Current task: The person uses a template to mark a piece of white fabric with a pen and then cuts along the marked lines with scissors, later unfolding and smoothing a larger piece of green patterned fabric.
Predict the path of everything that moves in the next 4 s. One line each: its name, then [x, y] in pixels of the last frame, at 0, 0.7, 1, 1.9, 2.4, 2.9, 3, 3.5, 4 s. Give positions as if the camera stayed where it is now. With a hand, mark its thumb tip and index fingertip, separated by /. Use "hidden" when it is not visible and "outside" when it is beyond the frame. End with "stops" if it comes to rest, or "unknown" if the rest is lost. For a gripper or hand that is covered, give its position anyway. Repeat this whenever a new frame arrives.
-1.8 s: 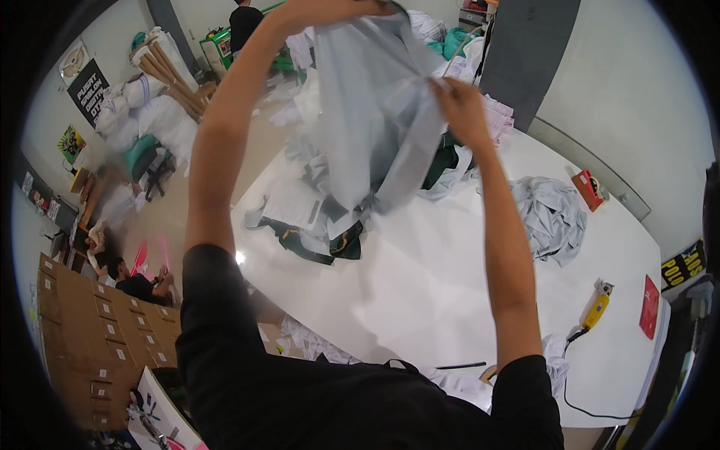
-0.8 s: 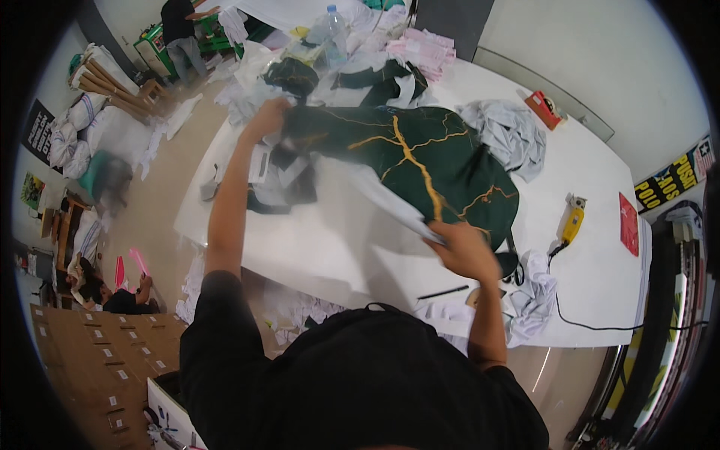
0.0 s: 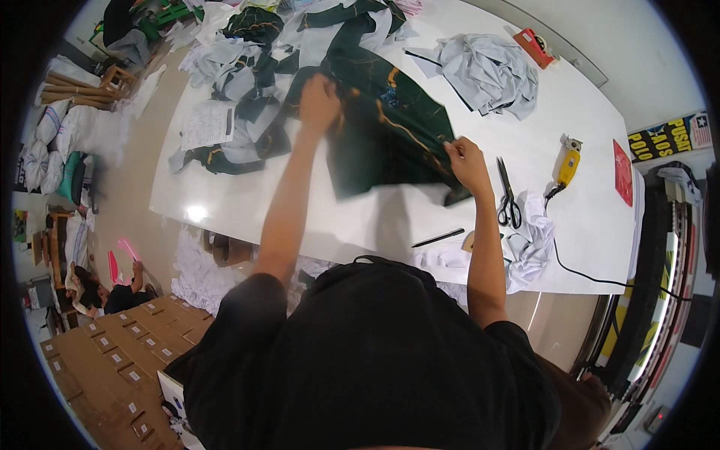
green patterned fabric panel with white reverse: [385, 124] [370, 125] [367, 114] [366, 182] [345, 136] [399, 121] [396, 137] [387, 160] [399, 134]
left hand: [330, 89]/[325, 86] [379, 202]/[372, 192] [354, 202]/[362, 193] [234, 188]/[236, 183] [190, 64]/[195, 68] [156, 154]/[162, 144] [191, 170]/[193, 163] [240, 206]/[242, 206] [240, 121]/[241, 108]
right hand: [444, 147]/[448, 149] [466, 244]/[469, 243] [446, 200]/[451, 184] [458, 196]/[448, 186] [515, 132]/[511, 112] [589, 206]/[593, 189] [561, 229]/[564, 209] [502, 238]/[500, 228] [520, 170]/[515, 172]

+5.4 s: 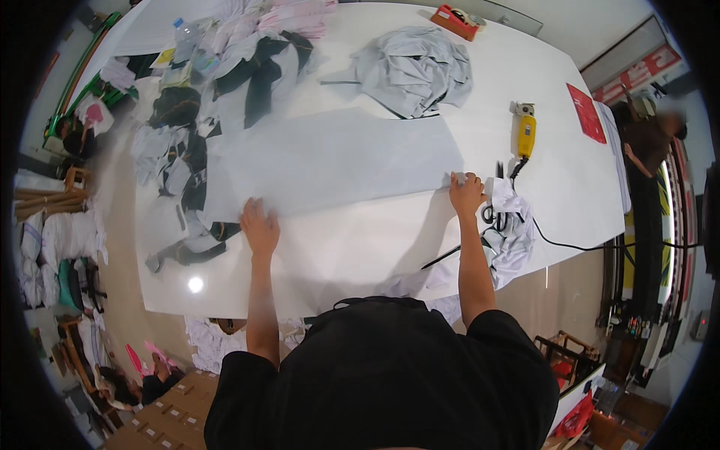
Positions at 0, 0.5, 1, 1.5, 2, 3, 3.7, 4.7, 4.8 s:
green patterned fabric panel with white reverse: [335, 161] [352, 183] [361, 188] [359, 185] [367, 186] [366, 185] [362, 184] [370, 178] [380, 175]
left hand: [272, 210]/[261, 200] [282, 216]/[272, 210] [243, 165]/[232, 166] [228, 168]/[218, 170] [228, 164]/[218, 167] [228, 160]/[218, 163] [236, 159]/[226, 161] [229, 160]/[218, 159] [245, 169]/[236, 166]
right hand: [462, 179]/[473, 175] [494, 192]/[502, 191] [470, 154]/[479, 151] [470, 146]/[477, 144] [472, 145]/[478, 141] [473, 142]/[479, 138] [478, 143]/[484, 140] [480, 149]/[482, 143] [492, 160]/[494, 156]

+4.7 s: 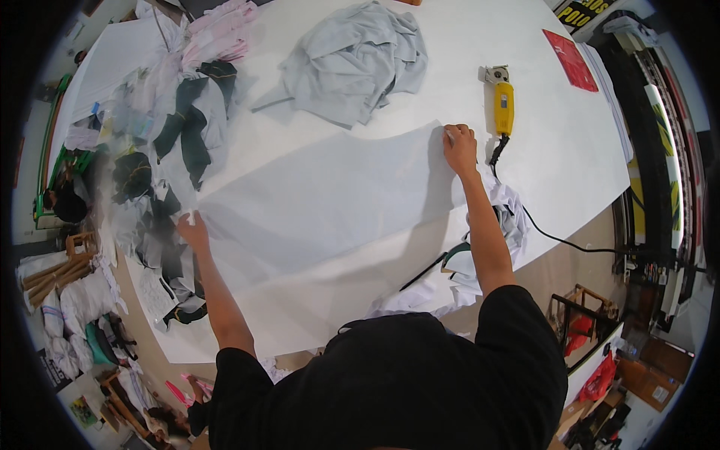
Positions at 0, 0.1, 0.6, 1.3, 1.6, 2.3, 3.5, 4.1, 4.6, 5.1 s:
black pen: [423, 272] [423, 272] [432, 260] [433, 244] [426, 241] [357, 248] [482, 225] [481, 203] [517, 190] [495, 182]
brown cardboard template: hidden hidden [443, 263] [446, 264] [442, 254] [379, 233] [431, 223] [445, 205] [449, 184] [452, 183]
small curved white and green fabric scrap: [459, 260] [459, 260] [459, 260] [456, 258] [463, 276] stops
left hand: [195, 212]/[185, 214] [209, 221]/[200, 221] [423, 268]/[418, 260] [440, 258]/[428, 248] [426, 254]/[421, 250] [366, 250]/[364, 250] [413, 238]/[417, 241] [448, 227]/[435, 196] [448, 202]/[439, 174] [452, 202]/[442, 173]
right hand: [448, 134]/[448, 126] [464, 144]/[466, 138] [474, 190]/[479, 181] [453, 259]/[453, 247] [463, 241]/[460, 237] [487, 215]/[491, 200] [468, 213]/[465, 220] [470, 200]/[465, 205] [521, 182]/[506, 184] [485, 184]/[485, 175]

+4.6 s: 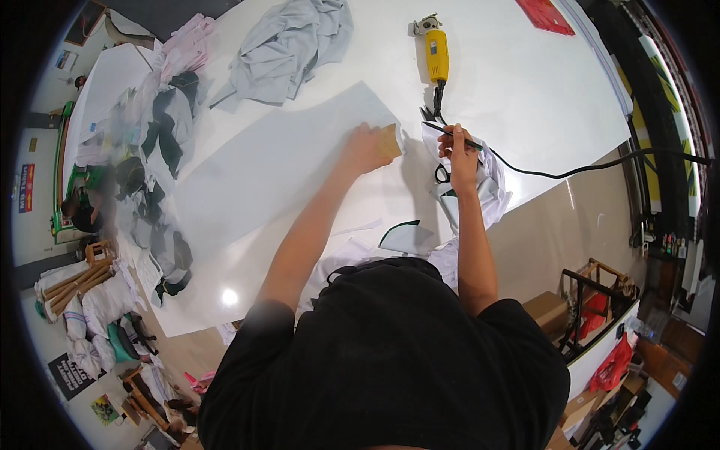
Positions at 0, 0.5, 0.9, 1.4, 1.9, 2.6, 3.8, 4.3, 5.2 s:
black pen: [452, 135] [427, 131] [419, 131] [418, 131] [416, 130] [415, 129] [395, 127] [375, 137] [373, 135]
left hand: [388, 161]/[376, 134] [393, 160]/[380, 133] [393, 160]/[382, 133] [394, 161]/[382, 133] [394, 161]/[382, 133] [380, 154]/[375, 133] [419, 181]/[403, 154] [421, 176]/[409, 157] [422, 175]/[408, 155]
right hand: [459, 126]/[444, 132] [421, 136]/[419, 126] [413, 141]/[411, 129] [410, 142]/[410, 128] [406, 145]/[410, 128] [404, 147]/[409, 128] [385, 131]/[388, 131] [374, 148]/[380, 148] [372, 145]/[379, 142]

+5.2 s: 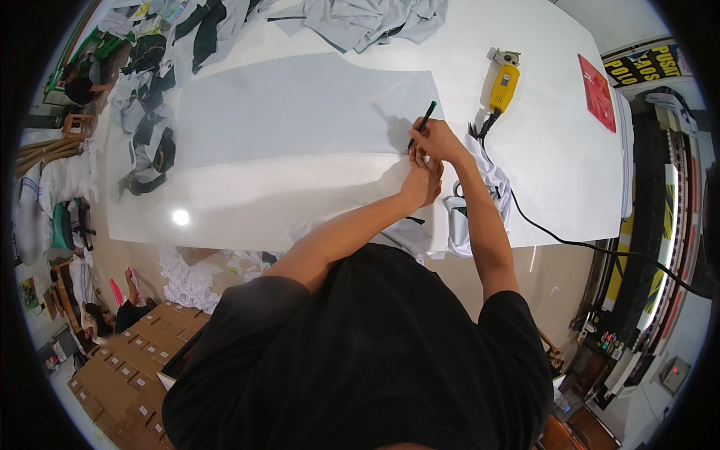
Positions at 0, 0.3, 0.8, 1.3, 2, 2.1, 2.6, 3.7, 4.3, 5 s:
black pen: [423, 125] [443, 115] [487, 131] [442, 194] stops
brown cardboard template: [421, 150] [423, 142] [425, 140] [424, 164] [429, 180] stops
black scissors: [464, 180] [464, 180] [464, 180] [464, 180] [467, 176] [471, 176] [418, 205] [412, 178] stops
left hand: [439, 181]/[436, 157] [438, 181]/[436, 156] [438, 183]/[435, 158] [420, 201]/[424, 178] [417, 216]/[423, 196] [418, 216]/[426, 197] [382, 163]/[387, 144] unknown
right hand: [412, 132]/[418, 133] [430, 117]/[433, 120] [469, 130]/[471, 140] [454, 183]/[462, 194] [466, 182]/[474, 184] [474, 179]/[470, 182] [421, 226]/[415, 235] [405, 189]/[408, 210] [405, 193]/[409, 212] [398, 193]/[400, 212]

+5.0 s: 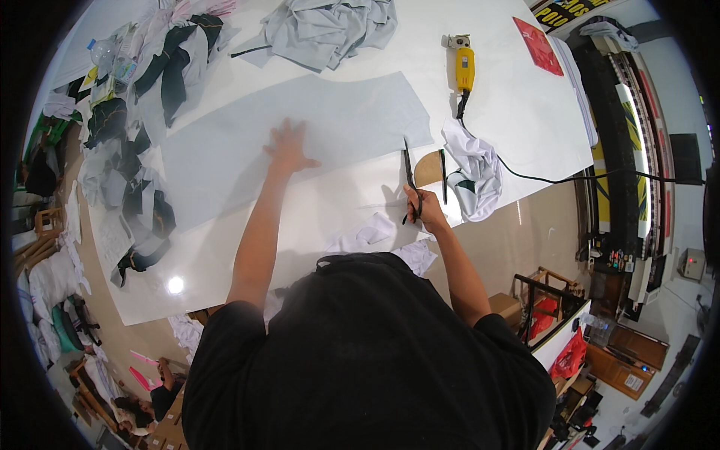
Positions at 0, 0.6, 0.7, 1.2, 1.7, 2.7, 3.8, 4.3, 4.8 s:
black scissors: [409, 174] [406, 164] [406, 164] [402, 161] [396, 162] [389, 150] [386, 138] [390, 130] [389, 129]
right hand: [406, 187]/[410, 203] [403, 170]/[406, 191] [402, 170]/[404, 191] [396, 168]/[396, 189] [389, 165]/[387, 186] [384, 145]/[377, 164] [386, 130]/[370, 148] [390, 120]/[375, 137] [390, 118]/[372, 134]

